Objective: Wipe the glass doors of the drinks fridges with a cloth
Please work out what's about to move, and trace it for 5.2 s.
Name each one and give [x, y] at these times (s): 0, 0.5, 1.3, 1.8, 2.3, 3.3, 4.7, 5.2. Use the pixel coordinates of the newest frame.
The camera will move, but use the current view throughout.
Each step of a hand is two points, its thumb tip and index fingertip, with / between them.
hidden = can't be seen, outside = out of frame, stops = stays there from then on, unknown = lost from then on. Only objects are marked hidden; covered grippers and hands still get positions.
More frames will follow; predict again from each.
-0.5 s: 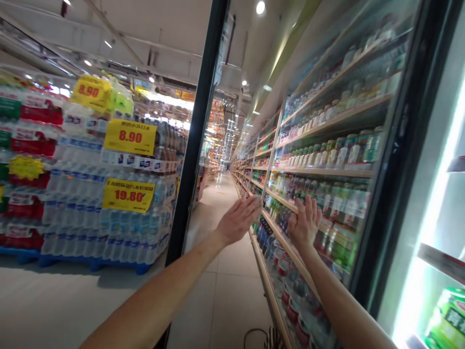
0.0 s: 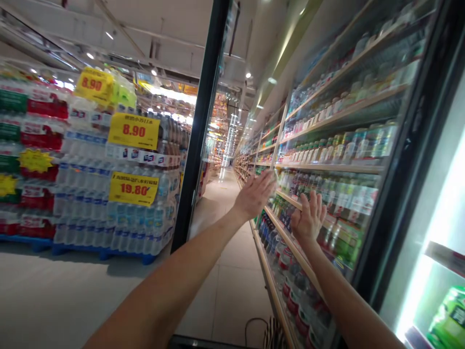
small pale cloth: [269, 183] [256, 154] [276, 198] [264, 171] [244, 164] [228, 165] [257, 165] [257, 150]
left hand: [269, 198]/[278, 187] [263, 174]/[268, 160] [272, 205]/[282, 196] [265, 185]/[272, 173] [246, 182]/[254, 168] [235, 183]/[239, 167] [260, 185]/[266, 170] [262, 172]/[268, 157]

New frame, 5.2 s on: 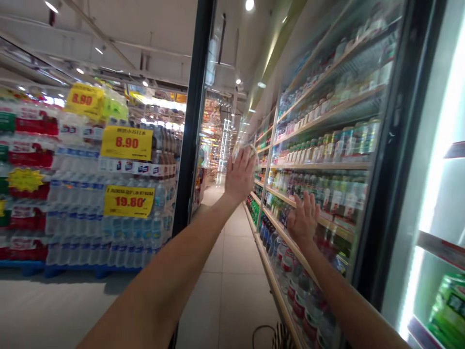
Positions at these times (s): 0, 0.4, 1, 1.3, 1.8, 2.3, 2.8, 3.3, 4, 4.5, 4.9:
small pale cloth: [248, 156] [238, 152] [220, 160] [251, 173] [270, 166] [267, 166] [270, 165] [269, 171] [223, 145] [226, 159] [232, 170]
left hand: [255, 176]/[260, 162] [244, 171]/[248, 155] [229, 175]/[230, 159] [245, 183]/[255, 173] [268, 176]/[276, 165] [265, 178]/[272, 166] [267, 173]/[274, 164] [265, 182]/[275, 171] [235, 161]/[234, 144] [234, 176]/[235, 160] [236, 185]/[240, 170]

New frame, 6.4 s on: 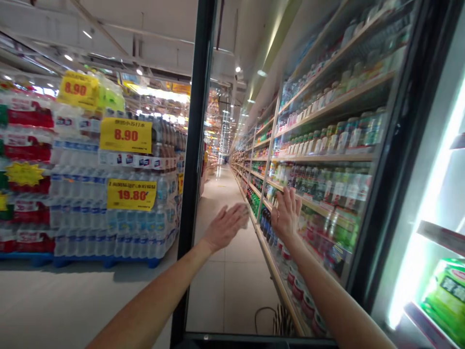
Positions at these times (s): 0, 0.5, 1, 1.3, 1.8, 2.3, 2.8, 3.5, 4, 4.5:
small pale cloth: [241, 216] [224, 203] [243, 176] [260, 211] [270, 189] [287, 183] [289, 184] [346, 170] [361, 166] [351, 166]
left hand: [236, 225]/[246, 215] [228, 216]/[234, 203] [246, 195]/[249, 179] [254, 219]/[266, 210] [267, 206]/[270, 182] [257, 208]/[256, 178] [257, 207]/[256, 179] [266, 179]/[267, 157] [265, 180]/[265, 157] [280, 180]/[280, 158]
right hand: [274, 208]/[276, 191] [274, 207]/[276, 191] [276, 210]/[278, 194] [280, 212]/[281, 196] [277, 205]/[272, 188] [283, 197]/[284, 185] [284, 200]/[283, 188] [325, 177]/[332, 164] [341, 168]/[347, 156] [341, 177]/[344, 163]

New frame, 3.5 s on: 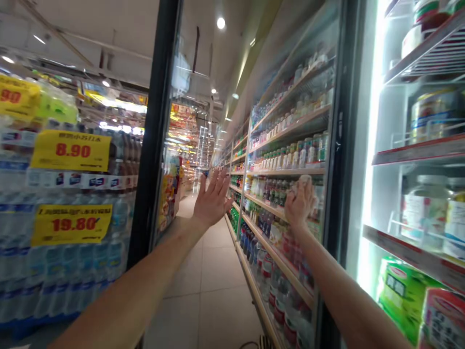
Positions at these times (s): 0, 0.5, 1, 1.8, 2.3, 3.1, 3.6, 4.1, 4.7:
small pale cloth: [304, 185] [315, 181] [308, 181] [302, 193] [301, 204] [280, 217] [280, 219] [288, 226] [294, 225]
left hand: [233, 197]/[232, 175] [232, 198]/[230, 176] [247, 198]/[245, 176] [246, 207]/[243, 185] [243, 217]/[241, 193] [241, 228]/[240, 204] [241, 229]/[239, 205] [240, 231]/[239, 208] [239, 233]/[238, 210]
right hand: [288, 193]/[293, 180] [300, 184]/[304, 172] [301, 192]/[303, 179] [290, 203]/[293, 189] [290, 212]/[293, 196] [274, 232]/[272, 217] [275, 236]/[273, 220] [282, 241]/[280, 226] [286, 239]/[286, 224]

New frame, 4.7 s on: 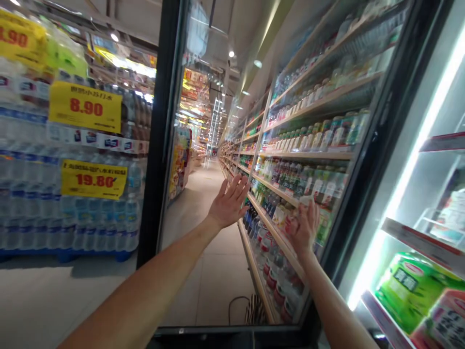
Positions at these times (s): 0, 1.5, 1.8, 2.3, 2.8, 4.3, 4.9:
small pale cloth: [306, 207] [285, 189] [275, 186] [265, 181] [268, 176] [278, 164] [267, 161]
left hand: [248, 206]/[249, 184] [248, 206]/[249, 184] [248, 207]/[250, 185] [240, 196]/[241, 173] stops
right hand: [294, 220]/[297, 205] [277, 204]/[279, 188] [270, 201]/[273, 186] [260, 199]/[261, 182] [264, 193]/[266, 177] [274, 178]/[276, 162] [267, 178]/[266, 162]

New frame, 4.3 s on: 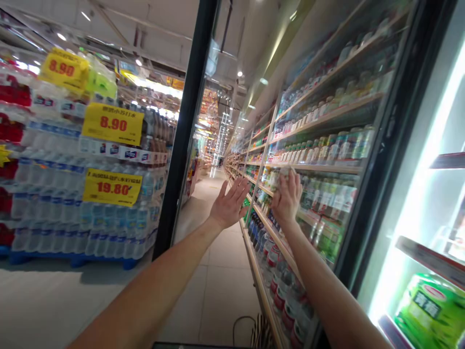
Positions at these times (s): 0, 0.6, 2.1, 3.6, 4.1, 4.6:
small pale cloth: [286, 177] [275, 175] [256, 226] [307, 242] [319, 244] [334, 253]
left hand: [249, 207]/[250, 186] [249, 206]/[250, 186] [204, 243]/[209, 222] [231, 254]/[231, 231] [234, 255]/[233, 232] [263, 252]/[266, 231]
right hand: [282, 191]/[284, 175] [275, 191]/[274, 176] [247, 240]/[247, 223] [292, 252]/[296, 236] [304, 255]/[310, 239] [319, 260]/[328, 245]

